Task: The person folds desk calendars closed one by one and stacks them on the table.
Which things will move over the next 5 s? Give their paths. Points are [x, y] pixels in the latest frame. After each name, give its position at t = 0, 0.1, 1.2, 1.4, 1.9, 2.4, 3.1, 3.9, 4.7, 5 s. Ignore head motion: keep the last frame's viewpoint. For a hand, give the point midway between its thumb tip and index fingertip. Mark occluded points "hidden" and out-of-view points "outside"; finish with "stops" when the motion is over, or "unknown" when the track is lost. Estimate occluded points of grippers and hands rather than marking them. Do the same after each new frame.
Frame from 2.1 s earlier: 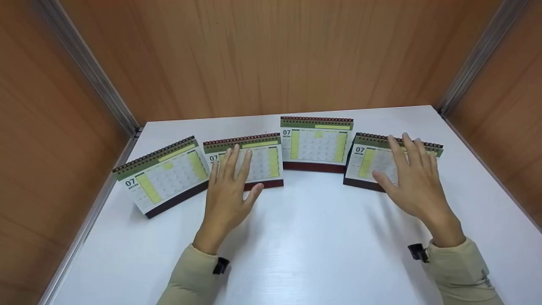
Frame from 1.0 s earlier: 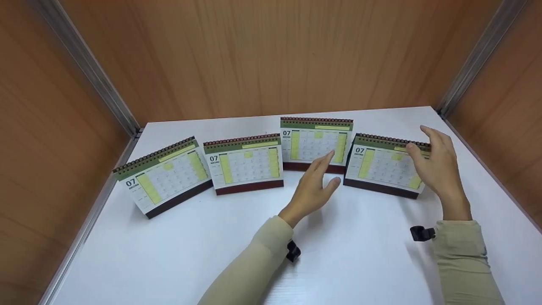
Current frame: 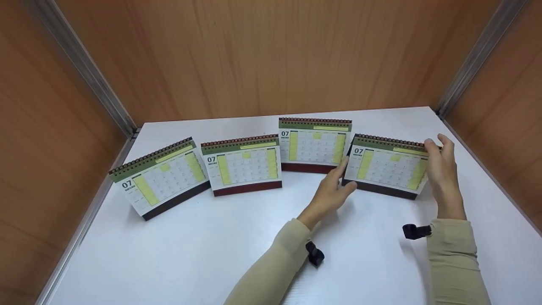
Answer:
right hand: [432, 136] [428, 139] [424, 137] [428, 136] [434, 133] [437, 132] [443, 132] [446, 133] [443, 134] [447, 136]

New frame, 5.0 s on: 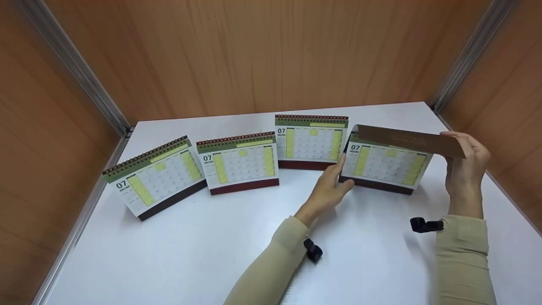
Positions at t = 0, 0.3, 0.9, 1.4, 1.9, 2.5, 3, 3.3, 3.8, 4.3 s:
right hand: [443, 132] [442, 134] [438, 141] [436, 142] [432, 145] [428, 145] [428, 147] [427, 148] [428, 149] [428, 153]

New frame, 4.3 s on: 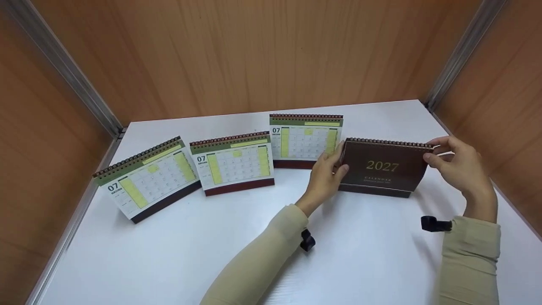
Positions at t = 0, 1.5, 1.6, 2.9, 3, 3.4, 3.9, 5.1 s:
brown spiral desk calendar: [382, 168] [358, 180] [354, 180] [320, 182] [318, 183] [314, 187] [314, 189] [316, 197]
left hand: [342, 153] [316, 166] [312, 166] [277, 167] [275, 169] [271, 174] [272, 176] [275, 181]
right hand: [422, 151] [398, 161] [392, 161] [354, 152] [352, 153] [344, 155] [342, 155] [338, 169]

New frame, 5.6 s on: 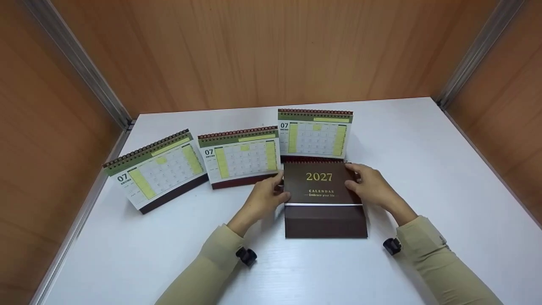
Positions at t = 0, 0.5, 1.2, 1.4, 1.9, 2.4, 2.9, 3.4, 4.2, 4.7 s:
left hand: [283, 181] [283, 183] [284, 186] [288, 181] [302, 173] [307, 180] [306, 184] [307, 188] [307, 189] unknown
right hand: [341, 173] [340, 176] [339, 177] [341, 174] [334, 169] [326, 176] [323, 182] [321, 186] stops

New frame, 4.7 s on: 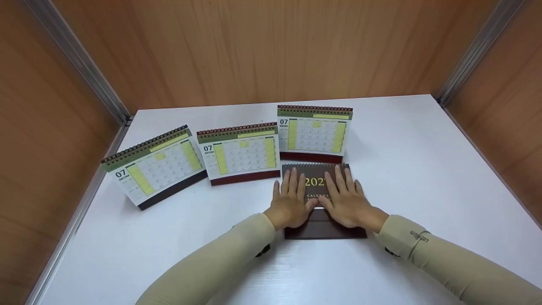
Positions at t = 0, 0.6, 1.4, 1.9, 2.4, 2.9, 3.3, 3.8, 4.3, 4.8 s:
right hand: [320, 184] [320, 184] [323, 185] [331, 177] [347, 169] [348, 177] stops

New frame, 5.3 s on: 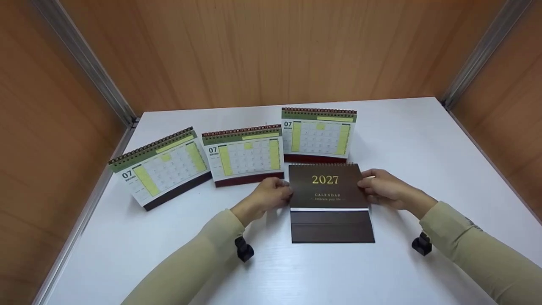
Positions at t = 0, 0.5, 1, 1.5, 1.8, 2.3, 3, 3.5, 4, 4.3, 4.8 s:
brown spiral desk calendar: [329, 202] [338, 202] [354, 202] [372, 200] [383, 200] [395, 197] [399, 191] [405, 190] stops
left hand: [288, 189] [295, 188] [311, 190] [329, 189] [340, 191] [352, 189] [361, 185] [369, 187] [352, 184] [327, 172] [308, 160]
right hand: [354, 181] [361, 179] [376, 176] [393, 174] [403, 173] [415, 170] [419, 165] [425, 167] unknown

